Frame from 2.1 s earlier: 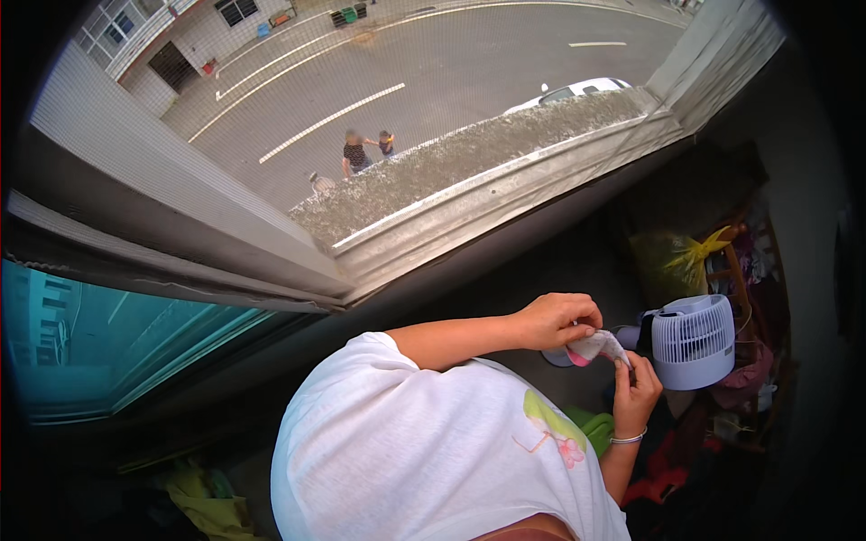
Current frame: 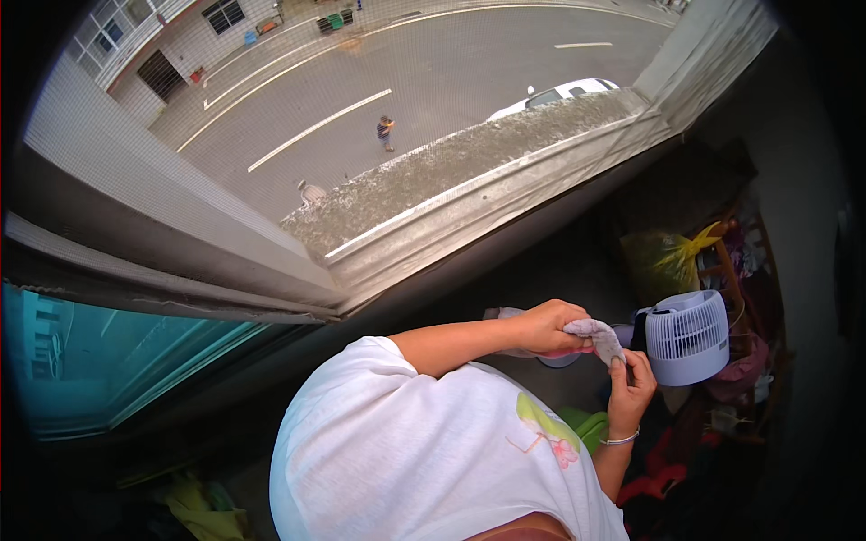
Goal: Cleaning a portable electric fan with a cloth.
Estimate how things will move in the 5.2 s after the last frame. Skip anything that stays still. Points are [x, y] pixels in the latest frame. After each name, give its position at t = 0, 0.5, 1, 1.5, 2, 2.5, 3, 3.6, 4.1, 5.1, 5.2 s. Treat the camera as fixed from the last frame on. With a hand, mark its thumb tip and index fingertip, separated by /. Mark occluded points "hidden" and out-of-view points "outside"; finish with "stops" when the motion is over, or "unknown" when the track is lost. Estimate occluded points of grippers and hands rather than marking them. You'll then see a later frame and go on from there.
white and pink cloth: [593, 335] [592, 334] [588, 328] [588, 309] [595, 322] [643, 400] [633, 454] [665, 430] [689, 390] [689, 374] [692, 371]
left hand: [586, 352]/[595, 335] [591, 345]/[595, 335] [590, 345]/[595, 332] [587, 324]/[584, 310] [579, 365]/[614, 332] [575, 416]/[604, 390] [592, 423]/[598, 416] [666, 425]/[665, 409] [717, 342]/[715, 330] [705, 339]/[705, 325] [707, 339]/[707, 326]
right hand: [617, 360]/[619, 354] [610, 355]/[612, 339] [604, 343]/[606, 334] [575, 327]/[587, 301] [621, 328]/[607, 305] [696, 408]/[680, 402] [684, 461]/[674, 450] [666, 427]/[680, 417] [688, 389]/[701, 377] [690, 372]/[697, 356] [691, 371]/[696, 354]

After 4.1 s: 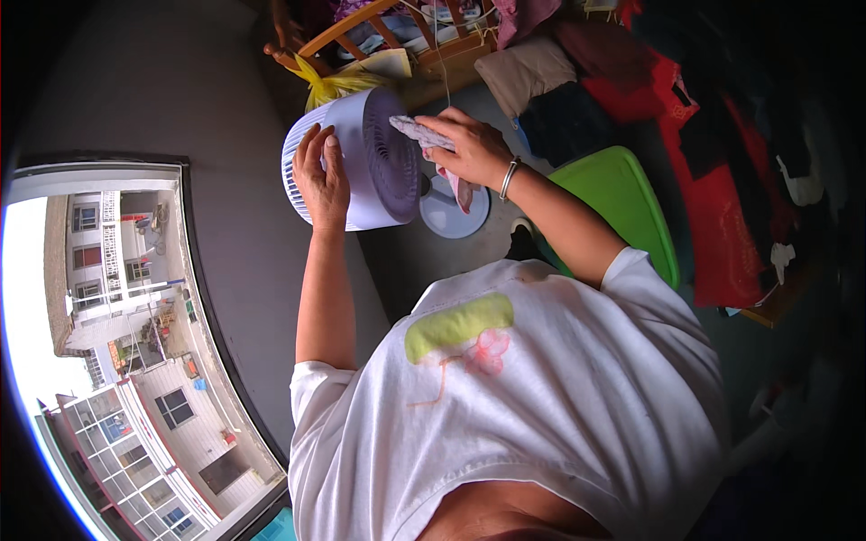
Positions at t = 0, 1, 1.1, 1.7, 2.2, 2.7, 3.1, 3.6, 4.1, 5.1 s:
white and pink cloth: [438, 146] [411, 148] [416, 133] [428, 132] [419, 139] [422, 136] [423, 137] [426, 135] [416, 141] [400, 153]
right hand: [433, 151]/[421, 122] [407, 149]/[384, 136] [410, 141]/[388, 130] [419, 136]/[402, 124] [414, 140]/[398, 129] [423, 139]/[404, 125] [419, 139]/[402, 128] [424, 135]/[405, 123] [420, 140]/[399, 129] [408, 157]/[383, 143]

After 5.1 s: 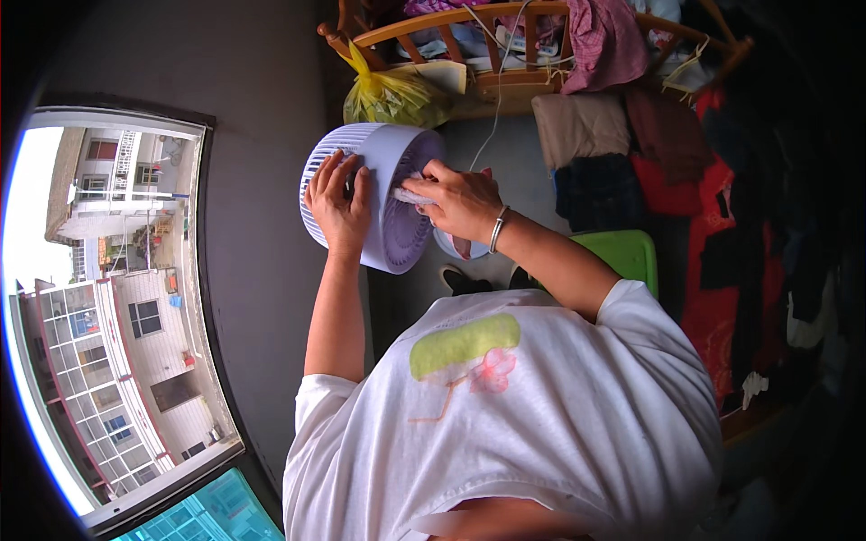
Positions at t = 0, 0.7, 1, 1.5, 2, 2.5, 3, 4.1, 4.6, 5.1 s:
white and pink cloth: [422, 200] [445, 193] [438, 193] [439, 193] [444, 187] [424, 203] [447, 196] [426, 209] [410, 221] [410, 215]
right hand: [429, 207]/[409, 184] [452, 201]/[433, 178] [445, 197]/[423, 175] [447, 201]/[426, 178] [448, 196]/[429, 174] [429, 211]/[406, 193] [448, 209]/[429, 187] [436, 217]/[412, 198] [429, 227]/[404, 210] [426, 227]/[402, 204]

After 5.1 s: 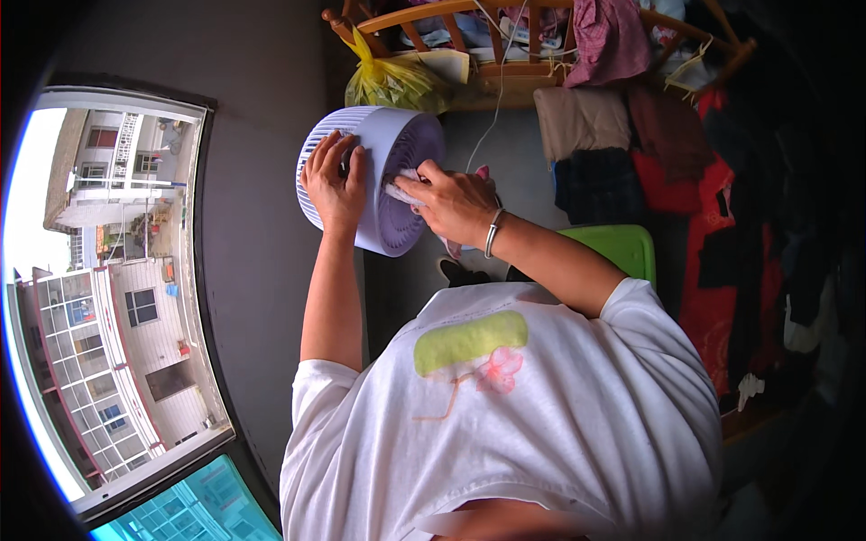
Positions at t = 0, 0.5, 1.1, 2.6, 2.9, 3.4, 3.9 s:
white and pink cloth: [410, 196] [440, 183] [431, 192] [440, 194] [437, 195] [441, 197] [434, 193]
right hand: [426, 209]/[402, 185] [443, 188]/[429, 164] [434, 191]/[417, 171] [435, 197]/[427, 182] [439, 200]/[433, 189] [441, 198]/[432, 183] [437, 196]/[422, 179]

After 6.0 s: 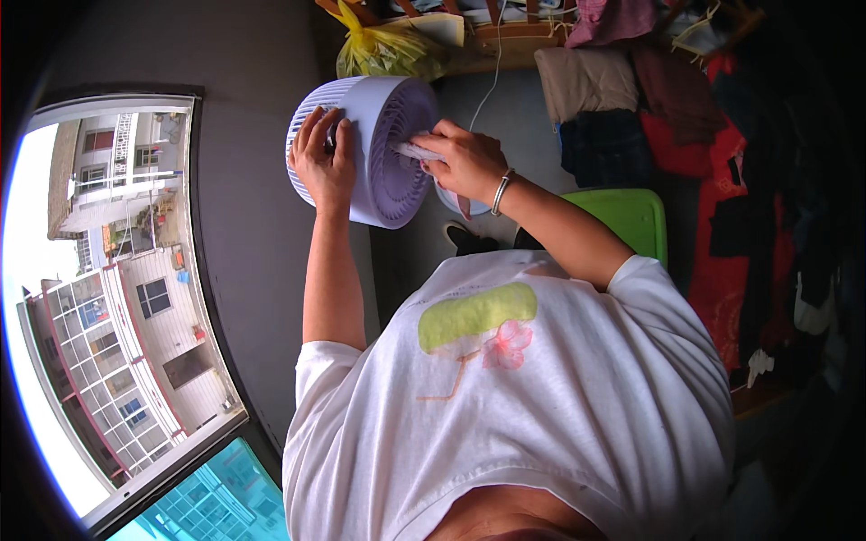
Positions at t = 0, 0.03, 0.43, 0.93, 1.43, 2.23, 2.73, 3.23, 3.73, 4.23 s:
white and pink cloth: [422, 154] [420, 154] [430, 162] [411, 192] [406, 175] [439, 141] [425, 134] [421, 143] [429, 136] [436, 134]
right hand: [430, 164]/[413, 145] [429, 164]/[411, 145] [444, 170]/[421, 152] [424, 202]/[401, 180] [423, 182]/[396, 173] [448, 152]/[429, 129] [427, 139]/[413, 116] [420, 147]/[406, 126] [433, 143]/[418, 120] [433, 140]/[416, 121]

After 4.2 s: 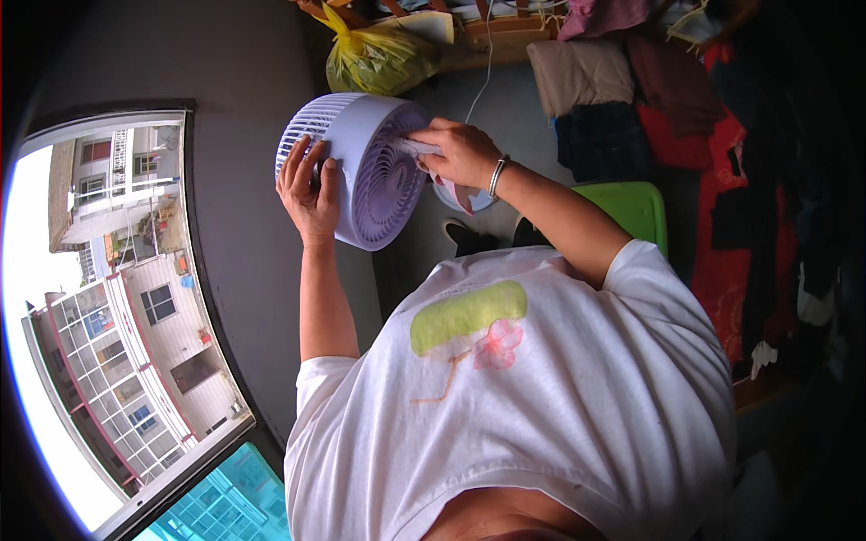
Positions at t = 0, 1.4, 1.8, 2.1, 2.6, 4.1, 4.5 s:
white and pink cloth: [425, 153] [414, 157] [420, 143] [442, 150] [430, 144] [418, 161] [417, 143]
right hand: [422, 159]/[405, 140] [419, 160]/[404, 143] [419, 143]/[408, 127] [442, 152]/[432, 134] [423, 145]/[417, 126] [409, 145]/[418, 125] [403, 154]/[421, 125]

